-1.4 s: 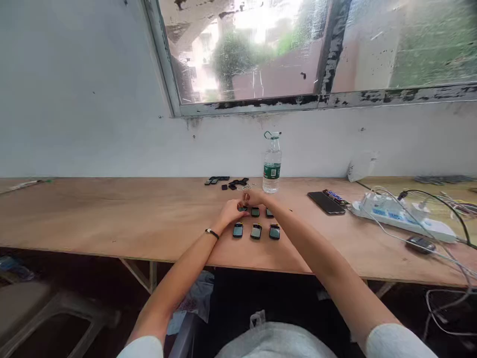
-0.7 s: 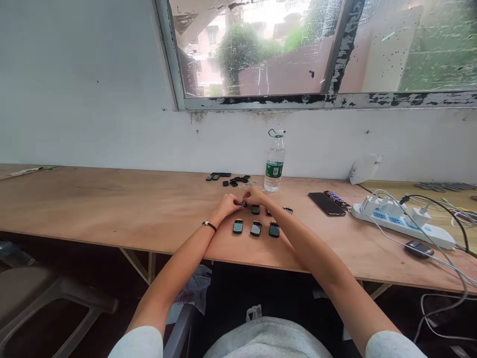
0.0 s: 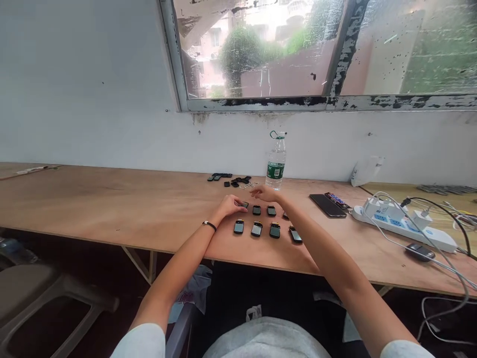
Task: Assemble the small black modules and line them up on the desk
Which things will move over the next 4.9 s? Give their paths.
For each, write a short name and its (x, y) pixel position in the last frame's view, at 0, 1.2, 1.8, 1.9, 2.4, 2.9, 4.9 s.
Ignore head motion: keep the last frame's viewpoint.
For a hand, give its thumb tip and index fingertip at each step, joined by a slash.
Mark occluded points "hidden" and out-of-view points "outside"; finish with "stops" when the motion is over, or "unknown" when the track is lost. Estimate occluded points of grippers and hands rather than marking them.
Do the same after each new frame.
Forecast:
left hand: (248, 211)/(243, 208) (257, 211)/(260, 211) (260, 211)/(258, 212) (262, 211)/(260, 212) (267, 208)/(262, 206) (273, 212)/(269, 212) (269, 210)/(268, 212)

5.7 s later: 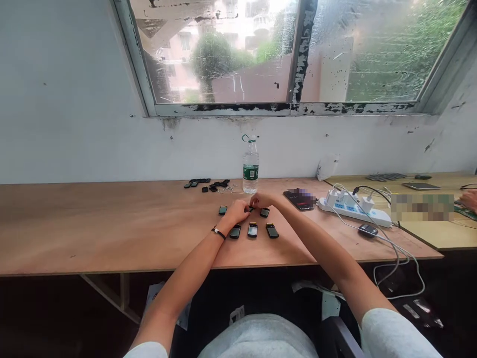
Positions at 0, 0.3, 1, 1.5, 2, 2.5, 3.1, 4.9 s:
left hand: (248, 213)/(249, 215) (245, 214)/(247, 216) (246, 214)/(248, 215) (251, 212)/(251, 214) (271, 213)/(267, 214) (262, 213)/(264, 214) (263, 212)/(263, 214) (220, 235)/(219, 236)
right hand: (258, 208)/(250, 207) (257, 210)/(254, 210) (253, 207)/(250, 206) (261, 200)/(256, 200) (270, 206)/(264, 208) (270, 203)/(264, 203) (265, 207)/(267, 208) (226, 227)/(227, 228)

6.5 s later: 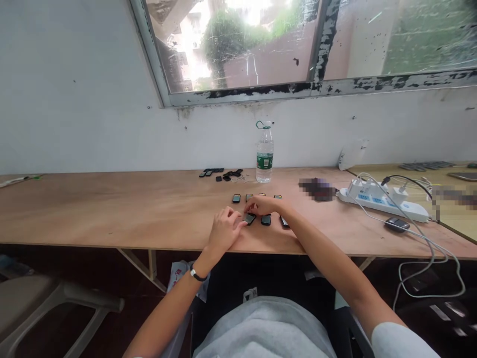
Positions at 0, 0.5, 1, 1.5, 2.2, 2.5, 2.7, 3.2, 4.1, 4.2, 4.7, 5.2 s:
left hand: (245, 223)/(242, 219) (249, 222)/(250, 221) (249, 221)/(250, 221) (250, 222)/(250, 221) (271, 228)/(268, 224) (272, 225)/(267, 222) (266, 221)/(267, 218) (266, 220)/(268, 221) (268, 221)/(266, 219) (268, 221)/(266, 217) (298, 225)/(294, 222) (288, 220)/(292, 222)
right hand: (253, 211)/(246, 217) (254, 211)/(247, 214) (253, 210)/(249, 209) (251, 215)/(247, 218) (271, 211)/(261, 215) (271, 209)/(261, 214) (272, 211)/(263, 213) (269, 210)/(267, 210) (268, 211)/(260, 213) (269, 208)/(262, 210) (289, 210)/(279, 212) (287, 209)/(281, 210)

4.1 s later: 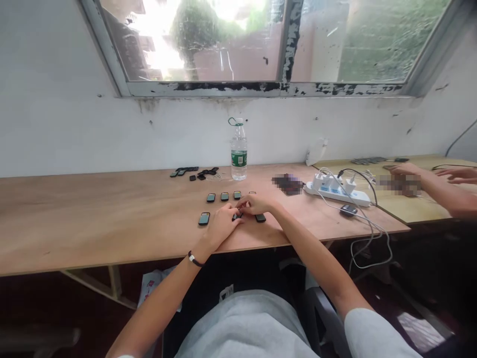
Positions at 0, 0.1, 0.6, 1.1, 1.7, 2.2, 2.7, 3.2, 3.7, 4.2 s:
left hand: (243, 220)/(241, 217) (243, 220)/(241, 216) (271, 221)/(267, 218) (262, 217)/(266, 218) (262, 218)/(267, 218) (262, 217)/(267, 218) (264, 219)/(268, 218) (257, 203)/(260, 203) (209, 160)/(208, 159) (203, 169)/(203, 170)
right hand: (243, 210)/(235, 212) (244, 206)/(237, 209) (263, 207)/(254, 210) (262, 206)/(256, 208) (261, 206)/(260, 205) (259, 208)/(265, 212) (259, 206)/(258, 208) (258, 202)/(258, 205) (214, 210)/(205, 199) (180, 230)/(180, 214)

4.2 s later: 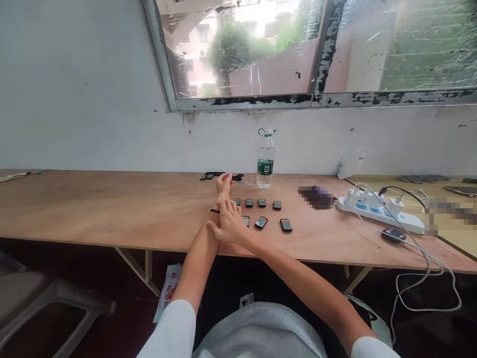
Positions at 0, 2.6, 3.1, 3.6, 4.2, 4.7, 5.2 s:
left hand: (231, 174)/(231, 175) (235, 207)/(233, 203) (235, 209)/(232, 204) (235, 208)/(234, 203) (252, 208)/(247, 207) (244, 207)/(244, 207) (248, 208)/(245, 207)
right hand: (209, 227)/(210, 213) (236, 206)/(239, 204) (234, 199)/(235, 198) (240, 197)/(235, 197) (257, 205)/(251, 205) (249, 206)/(249, 203) (250, 198)/(246, 198)

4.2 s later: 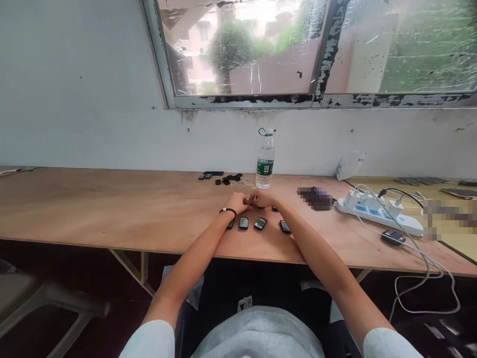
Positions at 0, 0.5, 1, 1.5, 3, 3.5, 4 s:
left hand: (252, 209)/(247, 208) (244, 208)/(244, 208) (248, 209)/(245, 207) (249, 208)/(247, 206) (261, 209)/(259, 207) (260, 210)/(261, 207) (271, 204)/(270, 205)
right hand: (257, 206)/(250, 206) (249, 207)/(249, 203) (250, 199)/(246, 198) (255, 199)/(249, 199) (263, 203)/(260, 204) (266, 201)/(263, 202) (284, 207)/(274, 203)

